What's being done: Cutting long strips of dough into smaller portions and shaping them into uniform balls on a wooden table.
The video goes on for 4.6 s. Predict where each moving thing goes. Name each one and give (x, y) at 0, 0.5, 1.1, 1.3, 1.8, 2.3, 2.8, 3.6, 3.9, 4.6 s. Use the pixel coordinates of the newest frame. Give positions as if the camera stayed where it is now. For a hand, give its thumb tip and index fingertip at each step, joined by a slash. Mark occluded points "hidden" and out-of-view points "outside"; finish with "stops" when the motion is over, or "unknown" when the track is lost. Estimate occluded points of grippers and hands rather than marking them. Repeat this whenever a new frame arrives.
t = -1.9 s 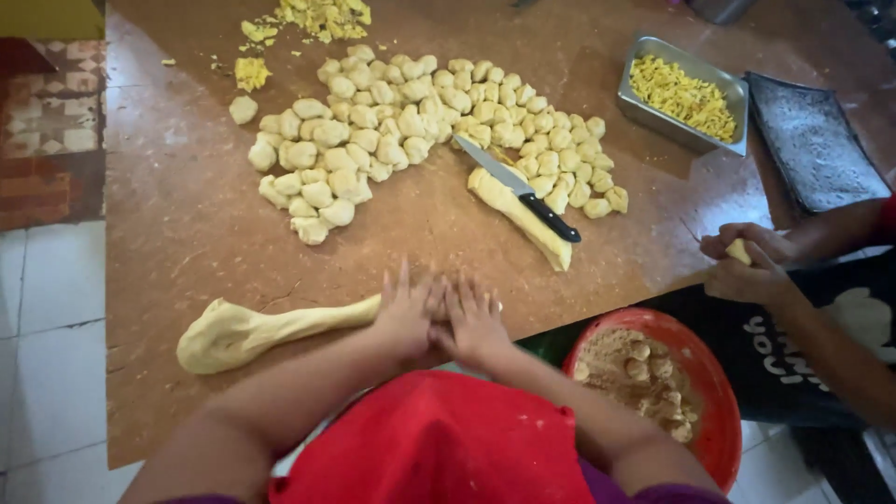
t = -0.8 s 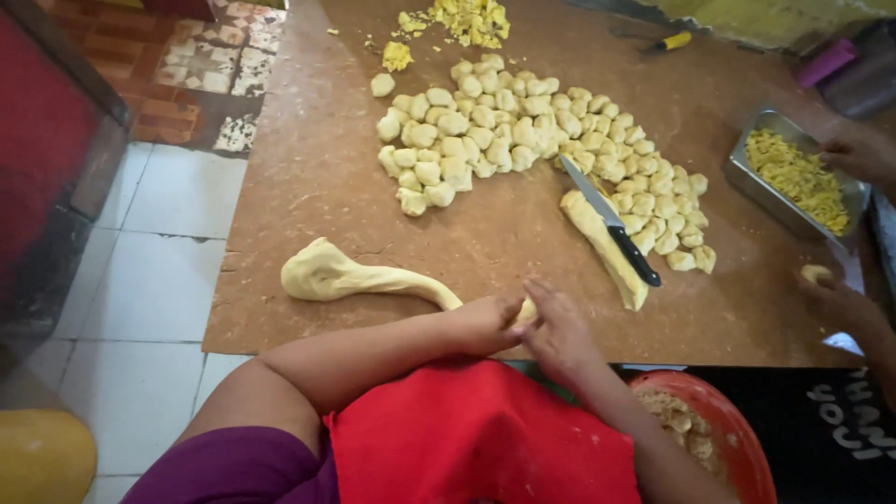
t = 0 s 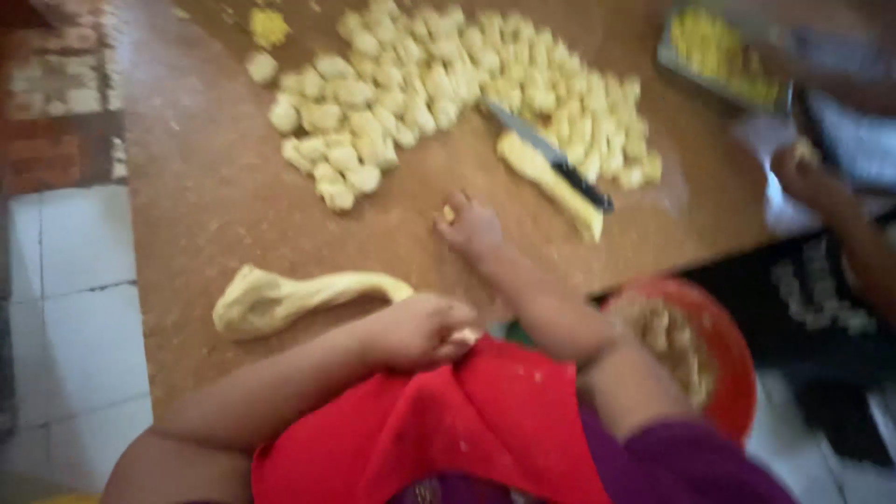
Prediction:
long dough strip: (315, 293) (304, 298) (320, 300) (315, 301) (305, 296) (300, 291) (300, 298) (287, 303) (287, 301) (283, 309)
small dough piece: hidden hidden hidden hidden (455, 275) (423, 174) stops
small dough piece: hidden hidden hidden hidden hidden hidden (437, 270) (442, 177) (394, 169) (394, 169)
left hand: (469, 345)/(469, 338) (396, 319)/(418, 291) (467, 320)/(459, 306) (470, 325)/(462, 310) (456, 306)/(442, 303) (413, 283)/(421, 221) (439, 297)/(424, 294) (401, 318)/(418, 279) (403, 318)/(392, 296) (431, 344)/(422, 341)
right hand: (433, 216)/(446, 207) (524, 197)/(550, 172) (476, 279)/(474, 267) (446, 296)/(455, 281) (430, 270)/(436, 270) (436, 255)/(420, 234) (411, 285)/(414, 259) (472, 167)/(457, 186) (404, 282)/(399, 264) (402, 262)/(410, 255)

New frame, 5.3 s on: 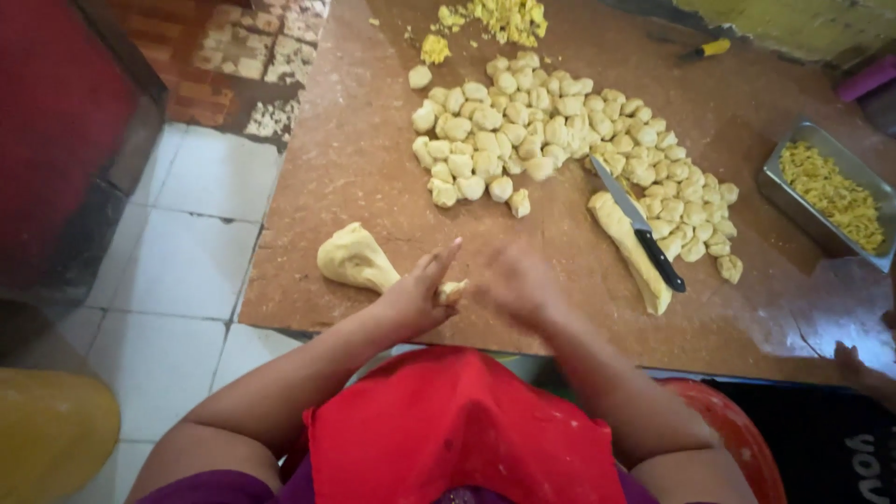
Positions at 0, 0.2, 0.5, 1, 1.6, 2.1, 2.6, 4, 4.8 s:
long dough strip: (367, 263) (365, 263) (371, 268) (375, 270) (373, 268) (376, 271) (390, 280) (390, 282) (398, 245)
small dough piece: hidden hidden hidden (502, 275) (527, 219) (490, 204) stops
left hand: (455, 313)/(461, 243) (447, 311)/(436, 291) (469, 325)/(459, 313) (493, 316)/(485, 313) (445, 311)/(458, 248) (462, 306)/(449, 301) (492, 315)/(490, 302) (479, 316)/(469, 308) (410, 284)/(417, 248)
right hand: (471, 283)/(484, 262) (454, 287)/(450, 265) (444, 304)/(451, 274) (480, 268)/(490, 271) (521, 248)/(562, 202) (462, 295)/(460, 265) (478, 270)/(486, 271) (463, 288)/(468, 280) (521, 295)/(533, 299)

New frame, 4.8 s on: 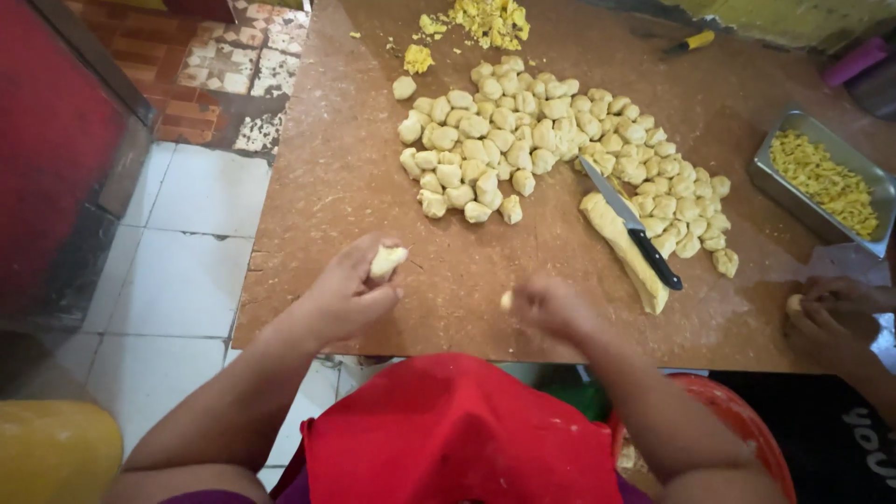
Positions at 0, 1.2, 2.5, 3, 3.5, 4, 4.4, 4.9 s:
long dough strip: (384, 262) (426, 301) (462, 285) (424, 245) (450, 271) (449, 311) (421, 310) (406, 316)
left hand: (399, 301)/(403, 263) (372, 302)/(389, 291) (463, 334)/(463, 261) (422, 228)/(408, 178) (439, 264)/(418, 209) (465, 350)/(459, 294) (510, 340)/(510, 329) (497, 326)/(488, 326)
right hand: (513, 302)/(526, 305) (470, 321)/(465, 297) (461, 314)/(465, 261) (436, 238)/(463, 188) (487, 279)/(519, 231) (515, 342)/(520, 315) (513, 315)/(518, 290) (481, 293)/(493, 291)

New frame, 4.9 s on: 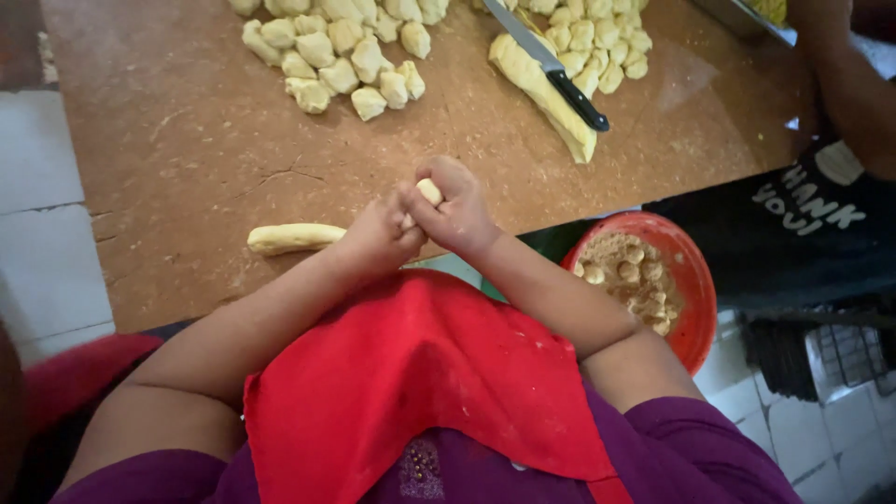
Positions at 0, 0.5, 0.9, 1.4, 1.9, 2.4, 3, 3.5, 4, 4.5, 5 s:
long dough strip: (322, 237) (300, 239) (309, 235) (312, 242) (312, 227) (378, 199) (388, 209) (343, 226) (357, 219) (385, 200) (414, 247)
small dough ball: (428, 192) (429, 73) (434, 99) stops
left hand: (428, 220)/(420, 222) (393, 245)/(384, 185) (413, 218)/(401, 212) (420, 221)/(420, 215) (326, 267)/(333, 208) (385, 233)/(380, 220) (408, 229)/(399, 226) (367, 234)/(354, 213) (378, 229)/(377, 185) (407, 222)/(390, 209) (430, 257)/(436, 238)
right hand: (400, 188)/(414, 182) (416, 173)/(412, 162) (407, 194)/(394, 170) (385, 181)/(396, 181) (447, 238)/(428, 214) (393, 192)/(390, 177) (371, 202)/(384, 189) (417, 251)/(404, 232) (356, 236)/(346, 219) (377, 188)/(382, 174) (401, 193)/(424, 153)

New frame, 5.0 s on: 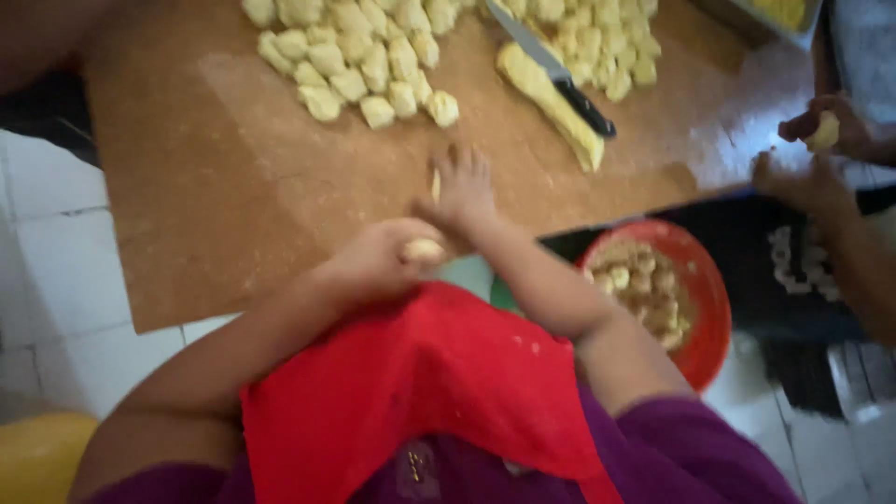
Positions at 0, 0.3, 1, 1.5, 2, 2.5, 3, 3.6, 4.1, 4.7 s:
long dough strip: (421, 252) (354, 242) (368, 220) (407, 223) (340, 243) (373, 221) (419, 225) (331, 199) (337, 194) (434, 212)
small dough ball: hidden hidden hidden hidden hidden hidden (418, 166) (469, 192) (463, 179) (475, 191)
left hand: (437, 262)/(444, 243) (366, 264)/(373, 228) (389, 235)/(376, 235) (416, 242)/(407, 237) (340, 264)/(351, 237) (382, 248)/(382, 241) (421, 253)/(408, 258) (317, 166)/(342, 171) (315, 141)/(347, 174) (435, 206)/(438, 199)
right hand: (411, 199)/(434, 160) (459, 240)/(456, 245) (368, 225)/(356, 191) (392, 190)/(406, 188) (449, 243)/(438, 242) (380, 220)/(367, 198) (402, 160)/(413, 162) (484, 164)/(462, 171) (468, 143)/(451, 163) (443, 235)/(448, 197)

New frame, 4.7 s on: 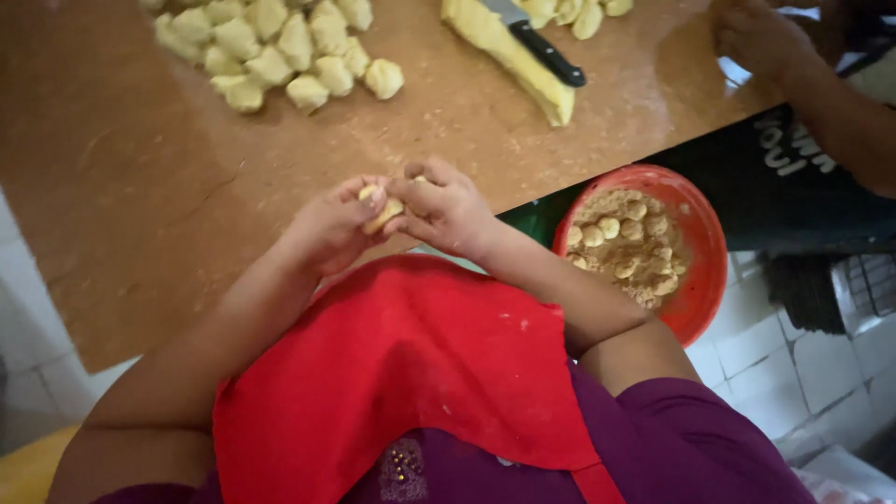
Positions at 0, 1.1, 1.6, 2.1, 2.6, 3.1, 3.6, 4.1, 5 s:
long dough strip: (379, 207) (377, 187) (476, 234) (325, 219) (298, 218) (302, 216) (346, 207) (313, 200) (262, 200)
small dough ball: (384, 78) (384, 78) (384, 78) (384, 78) (384, 78) (428, 102) (360, 198) (358, 102) outside
small dough ball: (417, 182) (505, 177) (454, 115) (509, 171) hidden hidden hidden hidden hidden
left hand: (383, 198)/(386, 188) (382, 181)/(377, 168) (476, 225)/(499, 252) (321, 213)/(323, 198) (291, 208)/(293, 201) (293, 206)/(300, 203) (357, 199)/(361, 201) (325, 214)/(329, 197) (262, 197)/(271, 192)
right hand: (387, 236)/(388, 192) (482, 184)/(490, 168) (451, 120)/(451, 112) (503, 180)/(497, 157) (466, 3)/outside (448, 48)/(418, 74) (348, 214)/(359, 201) (365, 172)/(357, 136) outside

